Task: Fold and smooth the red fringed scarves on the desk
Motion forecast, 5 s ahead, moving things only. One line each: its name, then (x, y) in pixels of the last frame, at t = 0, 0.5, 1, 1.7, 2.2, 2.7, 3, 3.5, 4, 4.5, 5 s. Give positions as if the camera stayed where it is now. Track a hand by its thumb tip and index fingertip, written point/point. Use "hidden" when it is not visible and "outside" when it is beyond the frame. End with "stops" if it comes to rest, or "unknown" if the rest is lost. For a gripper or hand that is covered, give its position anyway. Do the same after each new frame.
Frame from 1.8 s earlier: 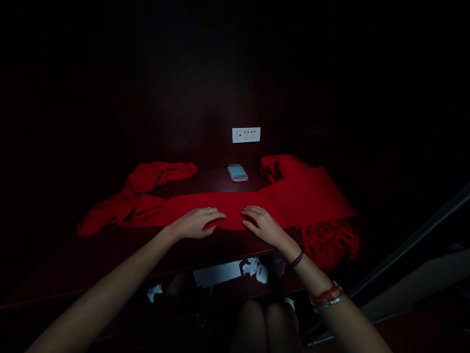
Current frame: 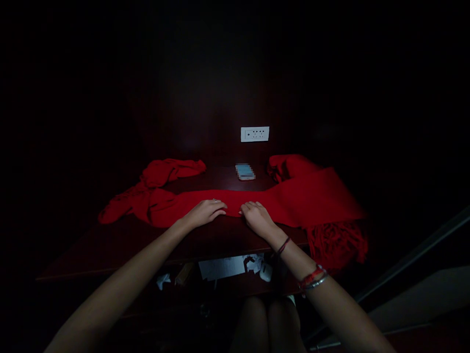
left hand: (225, 213)/(227, 212) (226, 209)/(228, 210) (228, 201)/(228, 200) (227, 204)/(232, 196) (190, 214)/(201, 212) (169, 201)/(179, 195) (180, 197)/(185, 196) (202, 218)/(204, 209) (215, 215)/(219, 212) (215, 218)/(215, 220) (219, 204)/(221, 204)
right hand: (242, 212)/(242, 214) (237, 212)/(238, 212) (236, 215)/(237, 215) (238, 218)/(237, 219) (241, 212)/(237, 214) (243, 211)/(239, 213) (243, 210)/(240, 211) (244, 212)/(240, 213) (234, 217)/(233, 217) (233, 219)/(231, 217) (232, 222)/(229, 224)

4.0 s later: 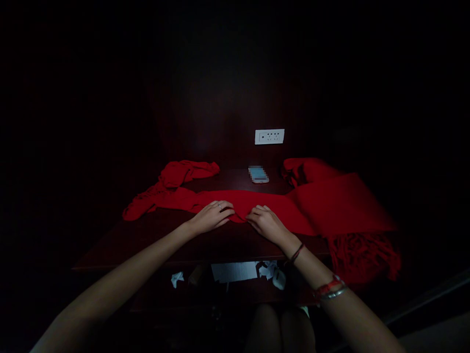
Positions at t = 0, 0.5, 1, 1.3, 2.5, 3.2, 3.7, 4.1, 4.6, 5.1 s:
left hand: (230, 218)/(234, 215) (229, 221)/(229, 222) (233, 207)/(235, 207) (234, 210)/(230, 209) (230, 193)/(231, 195) (239, 210)/(239, 199) (239, 216)/(237, 197) (236, 218)/(232, 197) (236, 218)/(235, 199) (240, 206)/(238, 193)
right hand: (249, 221)/(247, 221) (248, 223)/(246, 221) (247, 225)/(244, 228) (246, 227)/(243, 230) (245, 227)/(243, 230) (245, 230)/(239, 227) (249, 206)/(246, 199) (252, 211)/(253, 201) (258, 219)/(258, 203) (255, 196)/(256, 189)

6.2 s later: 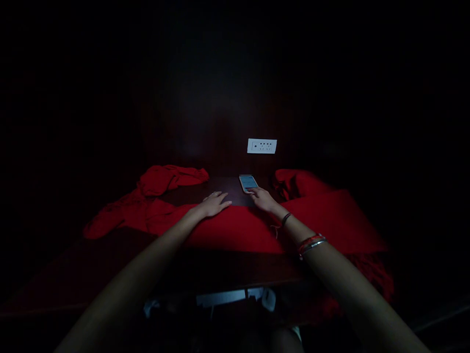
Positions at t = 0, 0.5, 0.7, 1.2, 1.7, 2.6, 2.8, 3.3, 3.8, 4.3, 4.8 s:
left hand: (231, 203)/(227, 194) (229, 229)/(229, 214) (228, 230)/(229, 215) (230, 236)/(233, 220) (219, 218)/(222, 206) (164, 163)/(153, 157) (186, 203)/(187, 187) (172, 228)/(190, 220) (186, 232)/(196, 224) (152, 218)/(157, 217) (171, 172)/(175, 169)
right hand: (251, 196)/(247, 191) (244, 228)/(245, 217) (242, 228)/(242, 215) (253, 243)/(251, 227) (246, 231)/(246, 217) (246, 233)/(247, 221) (246, 233)/(247, 221) (247, 233)/(247, 221) (247, 234)/(247, 222) (246, 234)/(242, 225) (224, 245)/(217, 231)

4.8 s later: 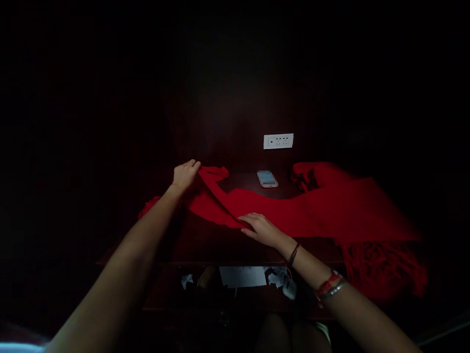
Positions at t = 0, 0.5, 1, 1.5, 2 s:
left hand: (197, 169)/(199, 167) (182, 204)/(190, 196) (216, 217)/(230, 217) (229, 217)/(228, 217) (229, 213)/(229, 214)
right hand: (241, 229)/(236, 218) (243, 230)/(243, 229) (247, 230)/(246, 229) (245, 229)/(246, 224) (252, 218)/(252, 221)

